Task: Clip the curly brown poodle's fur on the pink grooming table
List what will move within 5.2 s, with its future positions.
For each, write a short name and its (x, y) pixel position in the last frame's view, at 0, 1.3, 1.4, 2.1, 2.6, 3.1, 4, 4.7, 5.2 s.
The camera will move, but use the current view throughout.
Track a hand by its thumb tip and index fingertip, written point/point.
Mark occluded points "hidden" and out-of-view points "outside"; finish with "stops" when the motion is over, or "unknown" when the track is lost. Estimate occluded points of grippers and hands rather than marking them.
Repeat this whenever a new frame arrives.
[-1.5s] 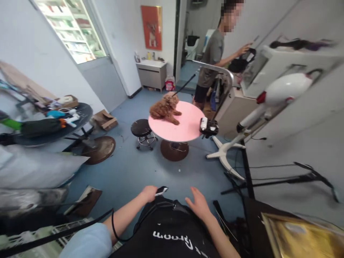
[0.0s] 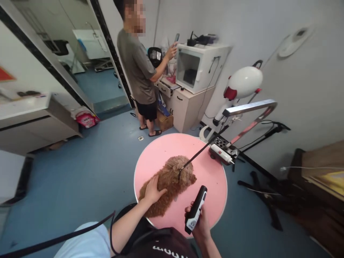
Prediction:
black and white hair clipper: (196, 209) (177, 186) (177, 186) (175, 185) (178, 185) (183, 190) (176, 187) (170, 187) (177, 190)
curly brown poodle: (167, 185) (155, 188) (156, 188) (155, 189) stops
left hand: (163, 189)/(160, 174) (158, 201)/(158, 181) (158, 201)/(158, 181) (157, 203)/(156, 182) (157, 205)/(157, 184) (157, 206)/(157, 184) (156, 207)/(154, 186) (155, 210)/(149, 185) (155, 210)/(150, 185)
right hand: (199, 204)/(190, 204) (167, 185)/(173, 182) unknown

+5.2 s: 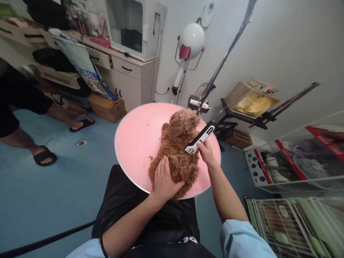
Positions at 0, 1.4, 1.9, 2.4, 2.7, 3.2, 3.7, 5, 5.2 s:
black and white hair clipper: (200, 138) (200, 136) (197, 139) (203, 146) (203, 171) (197, 146) (200, 149) (210, 158) (192, 170)
left hand: (183, 178)/(166, 156) (182, 187)/(163, 167) unknown
right hand: (197, 140)/(197, 141) (192, 141)/(195, 141) (188, 148)/(191, 146) (192, 158)/(190, 153) (193, 176)/(191, 163) (198, 153)/(192, 148) (200, 156)/(192, 150) (197, 164)/(192, 159) (183, 173)/(182, 166)

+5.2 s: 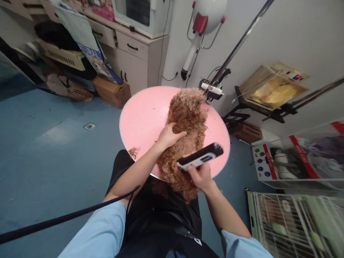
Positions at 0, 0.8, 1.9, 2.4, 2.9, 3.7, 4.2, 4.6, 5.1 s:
black and white hair clipper: (200, 157) (214, 138) (178, 123) (175, 139) (172, 153) (189, 167) (211, 120) (210, 116) (208, 114)
left hand: (186, 133)/(178, 125) (179, 132)/(177, 128) (173, 126)/(177, 131) unknown
right hand: (190, 159)/(189, 153) (196, 141)/(197, 138) (173, 128)/(177, 125) (171, 144)/(174, 138) (167, 158)/(173, 152) (180, 172)/(179, 160) (206, 124)/(203, 122) (205, 121)/(203, 119) (203, 118)/(202, 114)

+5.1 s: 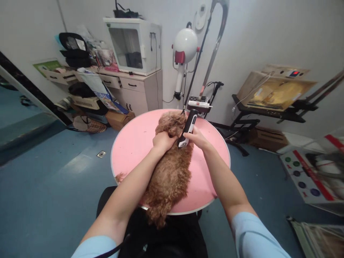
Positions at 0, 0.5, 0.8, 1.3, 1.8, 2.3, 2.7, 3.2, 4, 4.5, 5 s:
black and white hair clipper: (188, 129) (188, 133) (195, 130) (196, 139) (195, 139) (185, 142) (187, 142) (200, 158) (194, 164) (188, 169) (177, 193)
curly brown poodle: (170, 165) (171, 165) (172, 165) (171, 164) (172, 164) (171, 162) (172, 161) (172, 160) (171, 158) stops
left hand: (179, 134)/(169, 138) (177, 133)/(169, 137) (176, 132)/(168, 137) (179, 140)/(168, 135) (177, 135)/(169, 138) (177, 135)/(168, 138) (176, 147)/(168, 140) (175, 144)/(167, 141) (175, 157)/(169, 144) (177, 154)/(169, 143) (177, 155)/(170, 144)
right hand: (182, 135)/(183, 130) (186, 141)/(184, 138) (191, 134)/(190, 134) (193, 140)/(190, 144) (188, 141)/(188, 143) (180, 145)/(182, 142) (183, 144)/(185, 144) (192, 162)/(191, 158) (183, 169)/(181, 168) (176, 175)/(175, 172) (163, 197)/(165, 187)

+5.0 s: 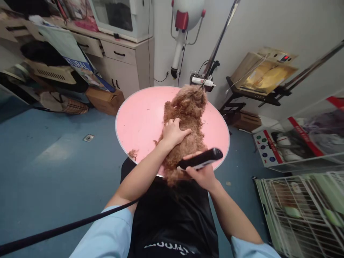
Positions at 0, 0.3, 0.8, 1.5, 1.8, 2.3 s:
black and white hair clipper: (200, 160) (208, 147) (190, 159) (193, 153) (182, 167) (190, 163)
left hand: (190, 130)/(180, 121) (186, 143)/(186, 130) (192, 138)/(189, 128) (193, 139)/(190, 129) (193, 138)/(190, 129) (195, 135)/(189, 129)
right hand: (187, 164)/(187, 156) (191, 153)/(192, 149) (174, 161)/(179, 154) (172, 152)/(180, 147) (165, 159)/(174, 150) (168, 153)/(176, 145)

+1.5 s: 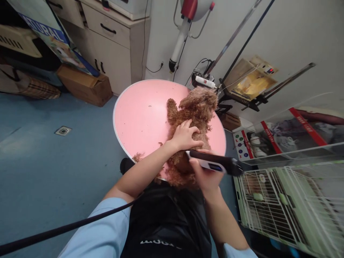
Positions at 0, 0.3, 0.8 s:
black and white hair clipper: (214, 163) (204, 177) (213, 174)
right hand: (190, 161)/(198, 155) (182, 167)/(192, 159) (185, 161)/(195, 153)

